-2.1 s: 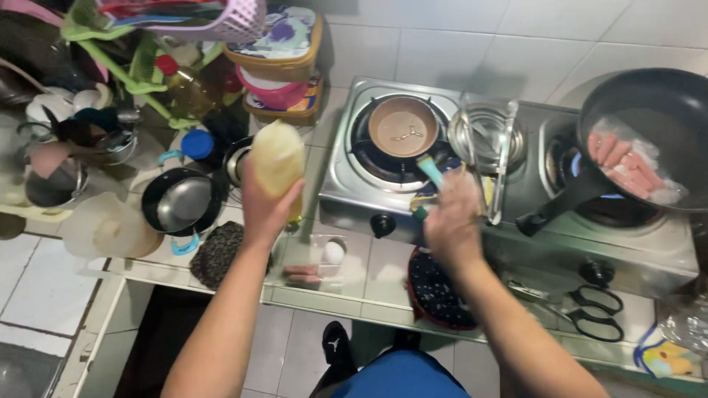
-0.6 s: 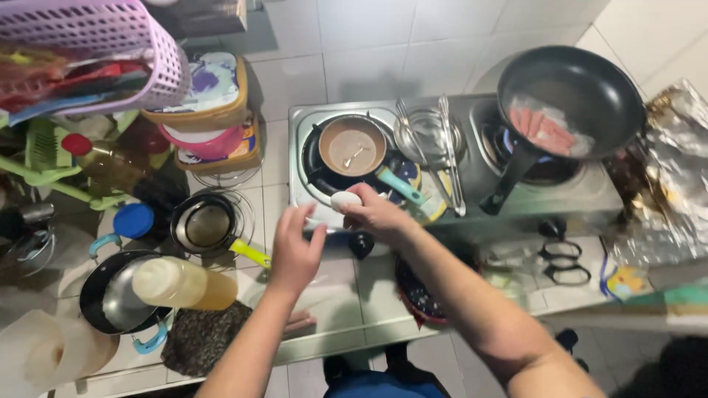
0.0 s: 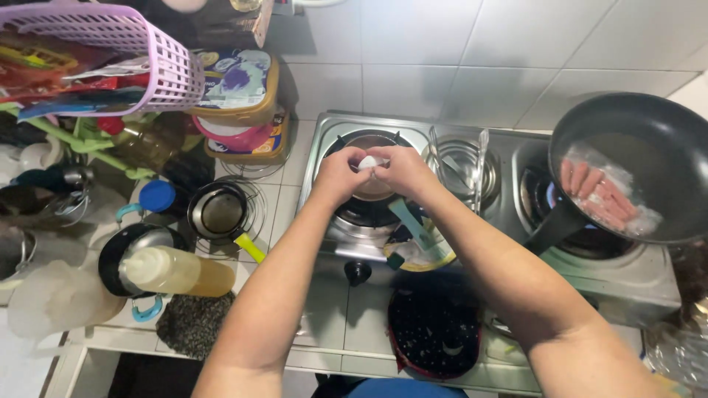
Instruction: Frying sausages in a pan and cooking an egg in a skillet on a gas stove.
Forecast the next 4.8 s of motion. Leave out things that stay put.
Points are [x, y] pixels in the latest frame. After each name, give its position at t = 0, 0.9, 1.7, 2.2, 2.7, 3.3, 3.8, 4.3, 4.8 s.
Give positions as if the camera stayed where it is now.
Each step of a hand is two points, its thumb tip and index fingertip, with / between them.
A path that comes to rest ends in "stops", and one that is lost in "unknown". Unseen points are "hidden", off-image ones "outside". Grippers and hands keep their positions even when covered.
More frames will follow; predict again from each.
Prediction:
white egg (shell): [368, 165] [377, 160] [292, 250] hidden hidden hidden hidden hidden hidden
pepper shaker with dark cap: hidden hidden hidden hidden hidden outside [391, 161] [367, 159] [269, 224]
left hand: [372, 169]/[366, 156] [365, 173]/[366, 157] [276, 231]/[304, 226] [278, 324]/[267, 287] [258, 316]/[256, 287] [275, 276]/[273, 252] [294, 242]/[292, 221] [333, 213]/[310, 170] [290, 229]/[271, 205]
right hand: [377, 168]/[370, 151] [388, 165]/[372, 152] [299, 245]/[294, 207] outside outside outside [393, 176]/[394, 150] [370, 178]/[369, 150] outside

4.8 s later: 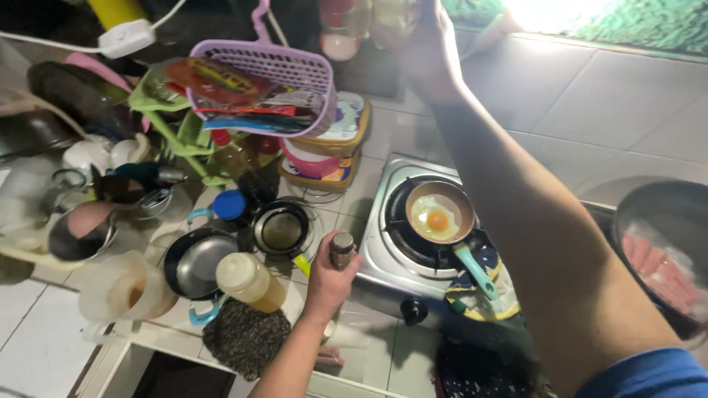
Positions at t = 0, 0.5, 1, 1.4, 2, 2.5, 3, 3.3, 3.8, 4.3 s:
pepper shaker with dark cap: [342, 250] [319, 240] [329, 215] [323, 215] [325, 227] [319, 238] [321, 239] [333, 239] [336, 236] [329, 230]
pale seasoning shaker: [393, 22] [458, 91] [487, 181] [449, 179] [405, 34] [390, 36] [374, 39] stops
red-capped salt shaker: [340, 31] [340, 31] [340, 31] [340, 31] [340, 31] [336, 29] [412, 72] [457, 145] [439, 210] [470, 182]
left hand: [360, 258]/[346, 233] [340, 245]/[324, 224] [347, 226]/[332, 200] [341, 224]/[325, 200] [345, 236]/[327, 211] [339, 246]/[321, 221] [339, 251]/[328, 224] [350, 251]/[341, 225] [351, 247]/[340, 220] [348, 241]/[333, 212]
right hand: [383, 27]/outside [455, 99]/[462, 65] [498, 197]/[475, 170] [462, 185]/[448, 161] [404, 34]/[424, 9] [345, 8]/[358, 2] [437, 45]/[426, 38] [444, 149]/[452, 124] [439, 223]/[436, 193] [458, 195]/[466, 164]

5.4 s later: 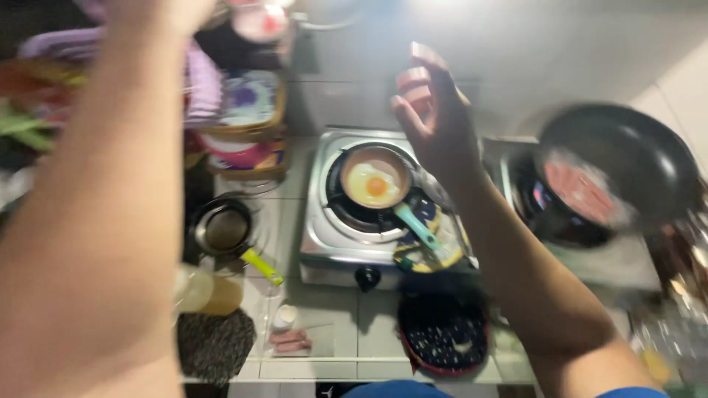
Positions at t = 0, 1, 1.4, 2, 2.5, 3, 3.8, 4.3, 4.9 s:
black-handled kitchen scissors: hidden [564, 334] [609, 344] [627, 358] [607, 338] [550, 323] [373, 247] [363, 227] [359, 223]
piece of green onion: hidden hidden hidden hidden hidden [485, 294] [357, 202] [354, 176] [350, 175]
left hand: [345, 62]/[323, 9] [431, 272]/[455, 255] [504, 347]/[505, 343] [518, 326]/[516, 327] [504, 328]/[503, 328] [494, 305]/[492, 302] [357, 206]/[360, 206] [356, 188]/[356, 186] [349, 179]/[349, 178]
right hand: [397, 100]/[420, 46] [585, 338]/[577, 321] [610, 355]/[609, 325] [632, 383]/[630, 353] [615, 362]/[609, 333] [547, 335]/[538, 306] [362, 275]/[381, 250] [353, 242]/[374, 239] [347, 238]/[364, 235]

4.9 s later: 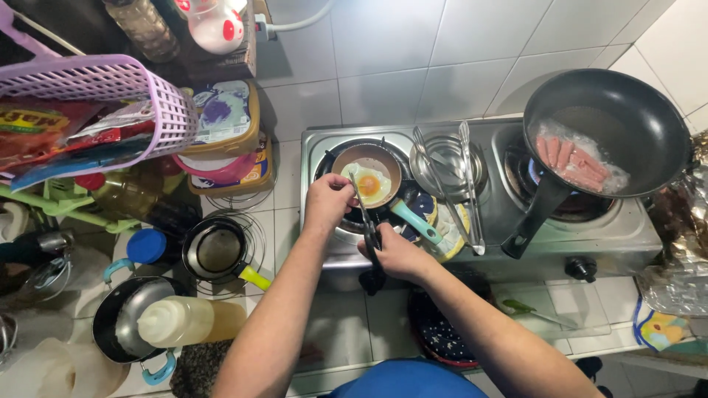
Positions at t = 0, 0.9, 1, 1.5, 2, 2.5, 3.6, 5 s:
black-handled kitchen scissors: [367, 228] [382, 218] [389, 219] [468, 273] [580, 318] [592, 308] stops
round steel lid: [447, 166] [447, 166] [447, 166] [447, 166] [447, 166] [447, 166] [445, 163] [367, 167]
left hand: [351, 185]/[351, 183] [347, 180]/[347, 177] [347, 175]/[347, 173] [356, 158]/[357, 157] [453, 270]/[457, 263] [443, 326]/[441, 318] [385, 308]/[387, 301] [379, 310]/[380, 304]
right hand: [358, 245]/[373, 239] [374, 224]/[381, 237] [383, 230]/[389, 239] [468, 284]/[466, 278] [603, 335]/[599, 308] [476, 260]/[484, 238] [465, 213]/[449, 221] [460, 234]/[473, 224]

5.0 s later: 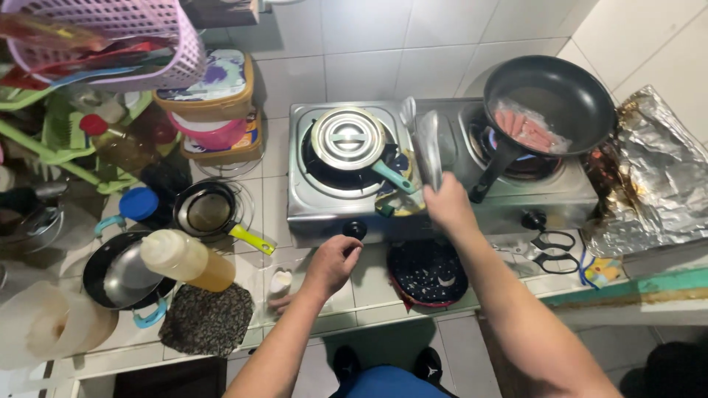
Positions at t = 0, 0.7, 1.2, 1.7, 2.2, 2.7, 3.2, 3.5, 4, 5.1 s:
metal tongs: [423, 146] [427, 145] [427, 145] [427, 145] [427, 145] [423, 121] [561, 107] [584, 142] [595, 132] [612, 127]
bunch of small frying sausages: [524, 129] [524, 129] [524, 129] [524, 129] [524, 129] [524, 129] [524, 129] [524, 129] [532, 116] [534, 110]
left hand: [358, 249]/[360, 246] [350, 235]/[359, 250] [344, 242]/[361, 249] [395, 265]/[381, 255] [391, 269]/[373, 256] [392, 270]/[374, 255] [393, 266]/[378, 253] [393, 266]/[379, 253] [455, 243]/[446, 224] [470, 170]/[466, 148]
right hand: [428, 185]/[440, 178] [491, 183]/[490, 182] [561, 213]/[568, 215] [509, 207]/[500, 211] [443, 191]/[450, 170] [417, 147]/[452, 126] [588, 151]/[586, 153] [636, 165]/[635, 150] [650, 148]/[639, 139] [659, 148]/[656, 141]

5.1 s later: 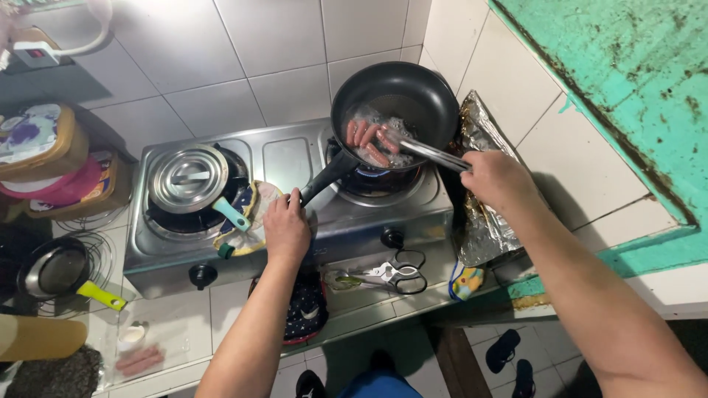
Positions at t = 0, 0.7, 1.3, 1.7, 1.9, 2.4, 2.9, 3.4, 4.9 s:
metal tongs: [431, 154] [414, 162] [420, 141] [388, 123] [378, 122] [398, 123] [418, 156] [369, 141] [414, 140]
left hand: [303, 211]/[296, 190] [327, 239]/[319, 245] [330, 232]/[318, 240] stops
right hand: [466, 172]/[466, 165] [453, 182]/[452, 170] [459, 166]/[461, 160] [426, 138]/[428, 133] [417, 127]/[416, 126] [444, 122]/[441, 122] [462, 173]/[459, 167] [400, 163]/[401, 160] [450, 164]/[452, 154]

